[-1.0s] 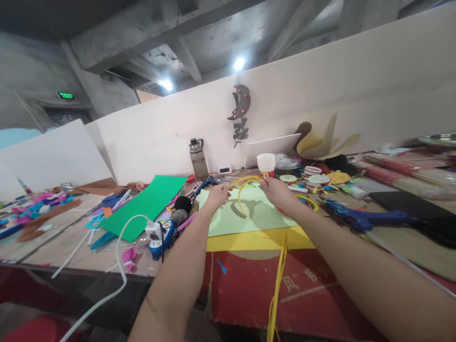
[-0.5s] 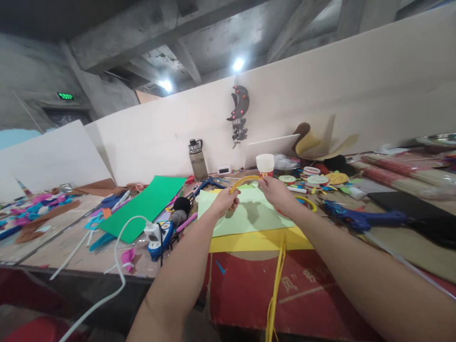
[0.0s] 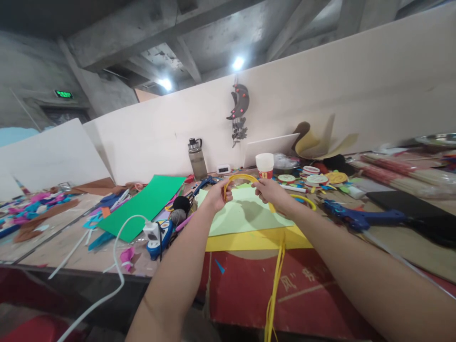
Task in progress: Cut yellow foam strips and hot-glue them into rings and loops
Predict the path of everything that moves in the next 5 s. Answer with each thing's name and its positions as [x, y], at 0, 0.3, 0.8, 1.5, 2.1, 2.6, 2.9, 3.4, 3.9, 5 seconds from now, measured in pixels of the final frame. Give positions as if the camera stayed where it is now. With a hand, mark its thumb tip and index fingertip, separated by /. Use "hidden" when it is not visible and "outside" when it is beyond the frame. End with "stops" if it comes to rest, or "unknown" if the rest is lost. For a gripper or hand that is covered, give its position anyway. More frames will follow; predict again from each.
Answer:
yellow foam strips: [242, 177] [245, 175] [246, 179] [246, 180] [245, 181] [239, 187] [241, 184] [246, 176] stops
left hand: [230, 180]/[233, 184] [235, 182]/[238, 185] [233, 185]/[236, 190] [231, 188]/[228, 197] [238, 189]/[236, 191] [231, 182]/[231, 187] [237, 183]/[236, 190] [242, 185]/[243, 189] [240, 183]/[240, 183] [246, 195]/[245, 194]
right hand: [254, 184]/[253, 188] [251, 184]/[252, 186] [263, 189]/[255, 178] [261, 181]/[257, 177] [256, 180]/[259, 181] [248, 191]/[250, 197] [246, 185]/[251, 189] [245, 181]/[249, 180] [244, 184]/[246, 183] [246, 182]/[249, 180]

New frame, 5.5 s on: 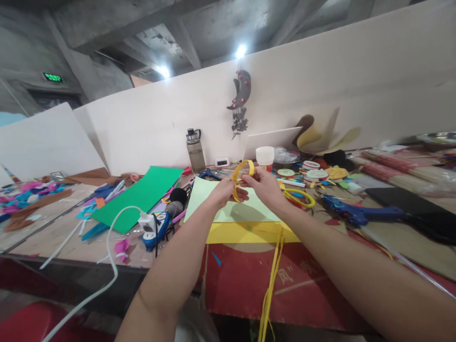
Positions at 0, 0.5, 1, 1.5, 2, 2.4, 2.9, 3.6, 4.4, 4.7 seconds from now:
left hand: [244, 183]/[247, 185] [242, 175]/[248, 179] [233, 175]/[237, 183] [236, 180]/[236, 185] [235, 177]/[240, 184] [235, 177]/[240, 180] [241, 176]/[240, 180] [238, 172]/[239, 176] stops

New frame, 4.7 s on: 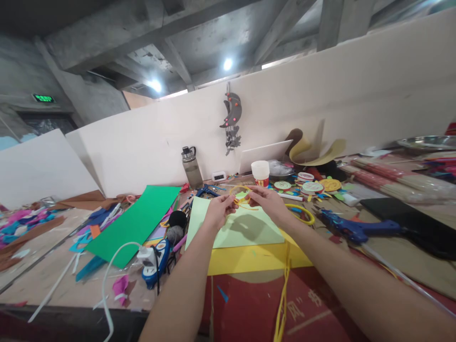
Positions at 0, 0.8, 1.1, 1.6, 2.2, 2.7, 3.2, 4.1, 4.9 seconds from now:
right hand: [249, 192]/[245, 186] [249, 192]/[248, 197] [247, 197]/[244, 185] [245, 205]/[243, 204] [244, 207]/[245, 203] [245, 208]/[245, 206] [247, 198]/[245, 198] [247, 197]/[251, 199] [249, 196]/[248, 194]

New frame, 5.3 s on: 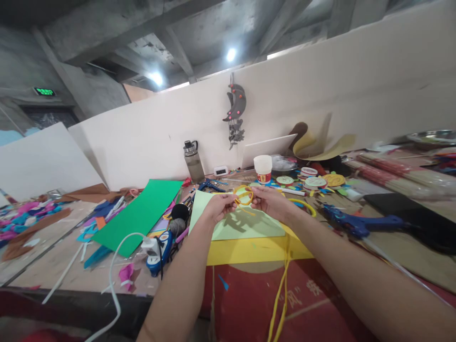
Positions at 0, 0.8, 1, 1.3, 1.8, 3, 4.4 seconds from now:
right hand: [251, 189]/[249, 188] [242, 198]/[243, 199] stops

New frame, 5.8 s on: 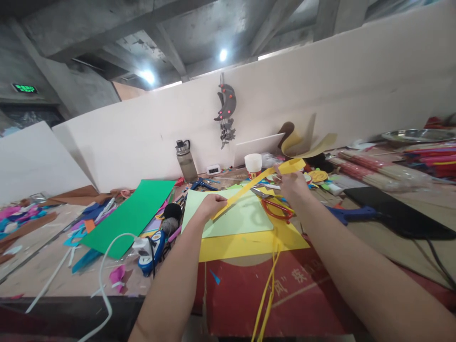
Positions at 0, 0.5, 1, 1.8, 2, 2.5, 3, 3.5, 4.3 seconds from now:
yellow foam strips: [255, 181] [249, 184] [258, 181] [250, 188] [250, 188] [249, 189] [251, 181] [236, 191] [247, 197]
left hand: [228, 204]/[228, 204] [234, 190]/[236, 186] [240, 192]/[244, 189] [236, 188]/[240, 188] [236, 188]/[240, 187] [236, 189]/[238, 189] [228, 186]/[231, 188] [225, 186]/[228, 185] [236, 191]/[237, 192]
right hand: [273, 163]/[279, 166] [246, 181]/[250, 180] [250, 174]/[253, 176] [241, 185]/[242, 183] stops

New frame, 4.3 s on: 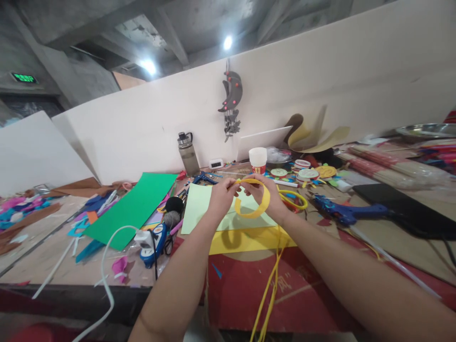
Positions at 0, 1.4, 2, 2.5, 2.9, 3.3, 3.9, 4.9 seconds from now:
yellow foam strips: [250, 192] [238, 193] [239, 195] [237, 198] [240, 200] [242, 204] stops
blue hot glue gun: [343, 214] [343, 214] [334, 202] [276, 185] [274, 187] [277, 187] stops
left hand: [238, 185]/[240, 186] [225, 182]/[228, 184] [226, 183]/[229, 184] [230, 183]/[232, 185] [235, 184]/[237, 187] [238, 185]/[240, 189] stops

